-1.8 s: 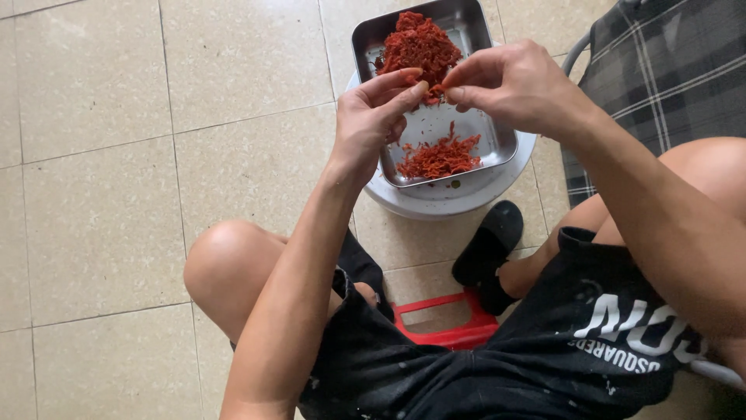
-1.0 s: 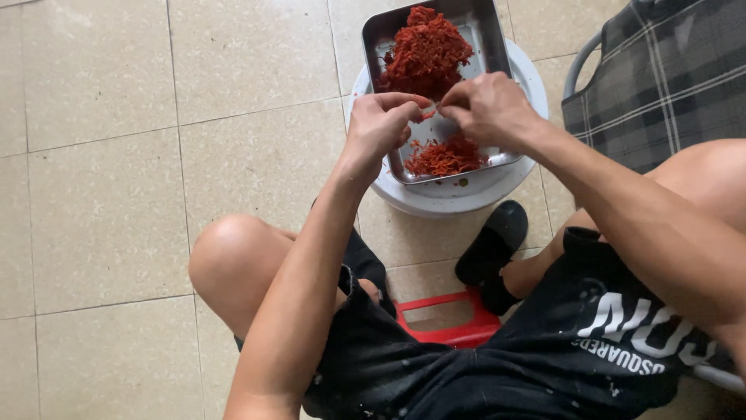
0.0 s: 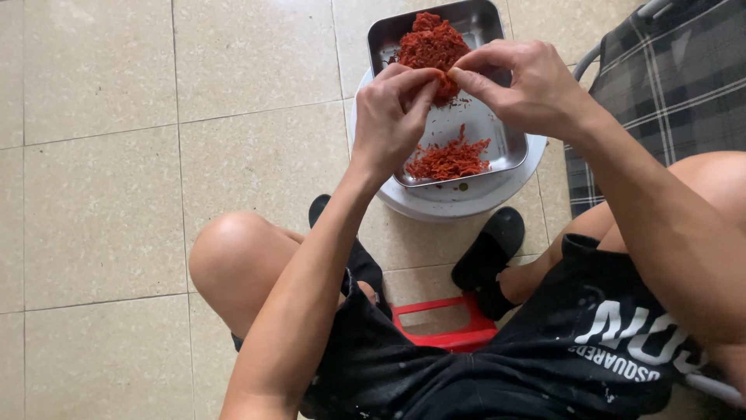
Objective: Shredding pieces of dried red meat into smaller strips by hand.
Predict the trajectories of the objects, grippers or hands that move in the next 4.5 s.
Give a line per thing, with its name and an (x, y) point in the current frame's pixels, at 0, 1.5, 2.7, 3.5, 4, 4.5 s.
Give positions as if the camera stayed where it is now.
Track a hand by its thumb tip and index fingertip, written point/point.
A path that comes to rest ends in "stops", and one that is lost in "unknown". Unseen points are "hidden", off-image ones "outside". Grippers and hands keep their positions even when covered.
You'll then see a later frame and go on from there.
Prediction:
small piece of dried red meat: (444, 82) (452, 121) (449, 87) (447, 75) (444, 87) (455, 84)
left hand: (434, 86)/(440, 74) (442, 117)/(445, 104) (437, 99)/(448, 80) (425, 81)/(429, 70) (420, 79)/(428, 73) (442, 87)/(437, 74)
right hand: (460, 82)/(456, 71) (466, 120)/(467, 117) (460, 84)/(456, 78) (475, 64)/(468, 62) (472, 74)/(467, 73) (466, 71)/(463, 65)

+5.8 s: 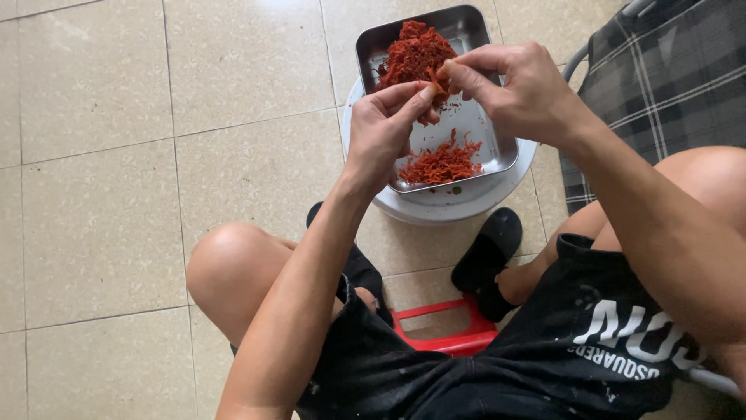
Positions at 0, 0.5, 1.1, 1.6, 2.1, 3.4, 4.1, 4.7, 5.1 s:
small piece of dried red meat: (437, 86) (433, 88) (419, 87) (427, 134) (432, 108) (437, 86) (431, 93) (440, 90) (431, 82)
left hand: (426, 92)/(433, 86) (432, 101)/(436, 96) (414, 96)/(416, 89) (441, 144)/(435, 130) (442, 125)/(427, 80) (433, 104)/(434, 87) (423, 92)/(430, 90) (431, 93)/(440, 95) (414, 90)/(416, 83)
right hand: (451, 77)/(446, 69) (442, 95)/(438, 92) (457, 76)/(459, 75) (475, 120)/(462, 112) (447, 118)/(444, 110) (447, 99)/(438, 92) (448, 94)/(457, 88) (450, 94)/(445, 83) (458, 82)/(459, 77)

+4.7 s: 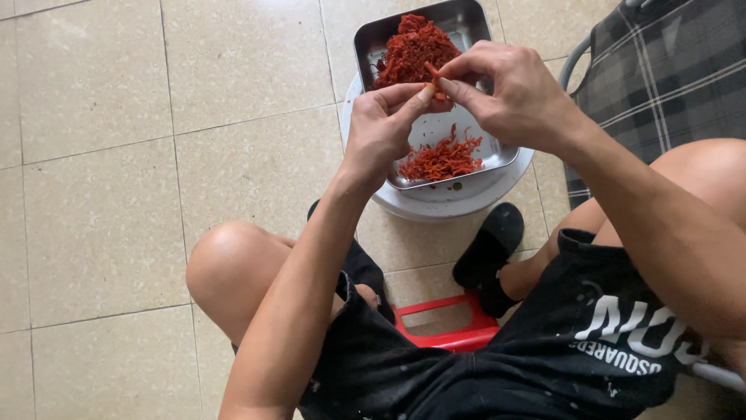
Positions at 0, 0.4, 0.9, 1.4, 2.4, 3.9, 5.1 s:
small piece of dried red meat: (437, 86) (428, 78) (429, 85) (417, 88) (430, 82) (430, 79) (419, 79)
left hand: (428, 90)/(437, 91) (410, 86)/(413, 80) (422, 92)/(428, 87) (407, 84)/(411, 79) (420, 88)/(421, 73) (409, 95)/(411, 83) (419, 93)/(409, 70)
right hand: (447, 90)/(442, 79) (455, 78)/(456, 72) (447, 91)/(444, 76) (458, 85)/(458, 75) (453, 83)/(449, 84) (458, 85)/(452, 76) (452, 94)/(465, 86)

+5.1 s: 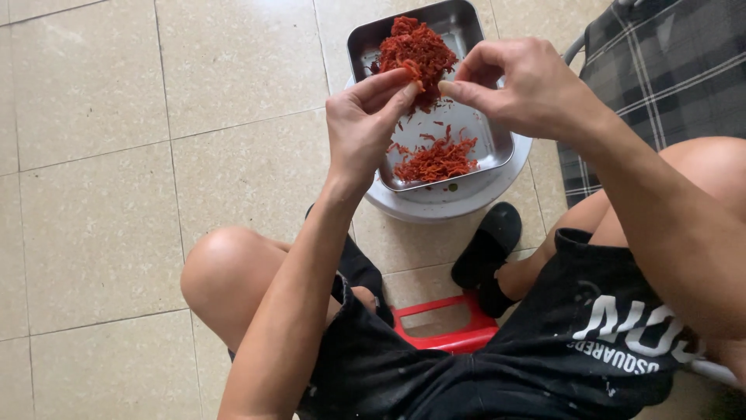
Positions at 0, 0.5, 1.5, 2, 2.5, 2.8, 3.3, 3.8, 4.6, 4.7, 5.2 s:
small piece of dried red meat: (415, 79) (432, 90) (436, 89) (403, 83) (427, 89) (428, 88) (397, 87) (395, 99) (391, 115) (391, 117) (408, 112)
left hand: (414, 93)/(405, 71) (430, 109)/(426, 85) (423, 103)/(433, 86) (395, 85)/(396, 74) (425, 99)/(418, 82) (426, 104)/(424, 83) (395, 97)/(392, 76) (409, 154)/(415, 148) (387, 110)/(388, 102) (383, 106)/(389, 98) (387, 95)/(406, 73)
right hand: (448, 94)/(461, 86) (443, 94)/(439, 89) (443, 90)/(441, 94) (458, 79)/(458, 77) (443, 92)/(438, 83) (436, 98)/(432, 92) (458, 81)/(461, 80) (447, 122)/(436, 123) (424, 139)/(407, 121) (429, 146)/(418, 153) (419, 124)/(413, 105)

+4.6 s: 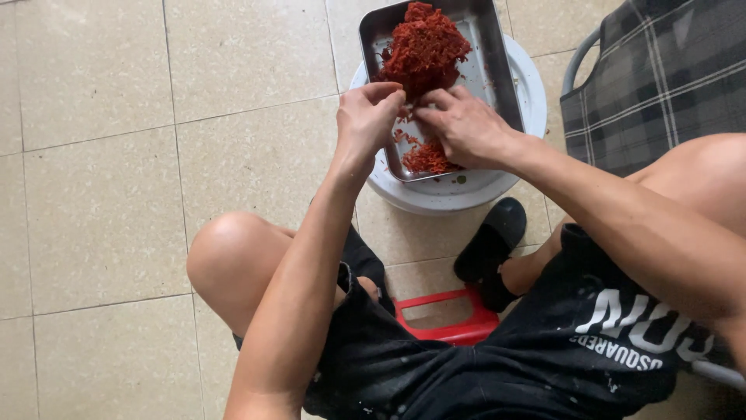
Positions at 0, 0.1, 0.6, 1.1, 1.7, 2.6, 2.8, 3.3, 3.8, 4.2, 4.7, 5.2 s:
small piece of dried red meat: (401, 104) (401, 106) (418, 101) (437, 78) (407, 79) (442, 87) (441, 85) (439, 83) (434, 82) (442, 79) (438, 78) (440, 85)
left hand: (397, 99)/(398, 91) (393, 95)/(399, 87) (398, 84)/(417, 62) (421, 83)/(424, 67) (391, 78)/(398, 60) (435, 92)/(437, 77) (429, 90)/(437, 76) (432, 92)/(436, 65) (418, 90)/(428, 70) (438, 88)/(443, 81) (422, 82)/(433, 75) (438, 92)/(439, 85)
right hand: (433, 130)/(416, 112) (438, 138)/(426, 144) (429, 113)/(424, 94) (458, 74)/(450, 59) (461, 93)/(478, 86) (441, 95)/(453, 90) (446, 74)/(452, 84) (444, 84)/(445, 88) (463, 75)/(463, 66) (453, 81)/(454, 84) (464, 81)/(463, 76) (453, 90)/(453, 87)

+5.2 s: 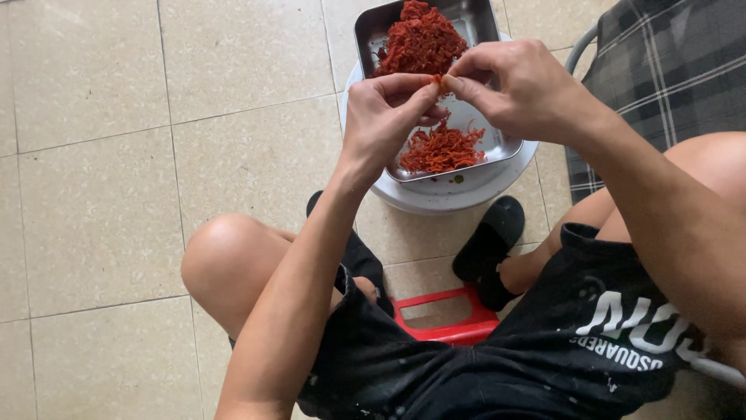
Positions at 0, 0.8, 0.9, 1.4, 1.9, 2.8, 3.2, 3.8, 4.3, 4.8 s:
small piece of dried red meat: (439, 83) (431, 76) (435, 80) (442, 87) (446, 83) (441, 83) (435, 91) (442, 94) (439, 101) (440, 99)
left hand: (438, 90)/(438, 83) (421, 84)/(424, 77) (429, 86)/(434, 81) (424, 95)/(434, 84) (437, 102)/(443, 81) (427, 95)/(435, 79) (429, 91)/(432, 89) (436, 98)/(440, 89) (429, 111)/(438, 90) (433, 107)/(416, 27)
right hand: (453, 88)/(452, 85) (460, 74)/(458, 64) (446, 87)/(443, 76) (470, 93)/(459, 82) (455, 87)/(451, 79) (453, 83)/(453, 76) (460, 70)/(459, 66) (465, 67)/(465, 62) (462, 98)/(451, 87) (453, 95)/(451, 90)

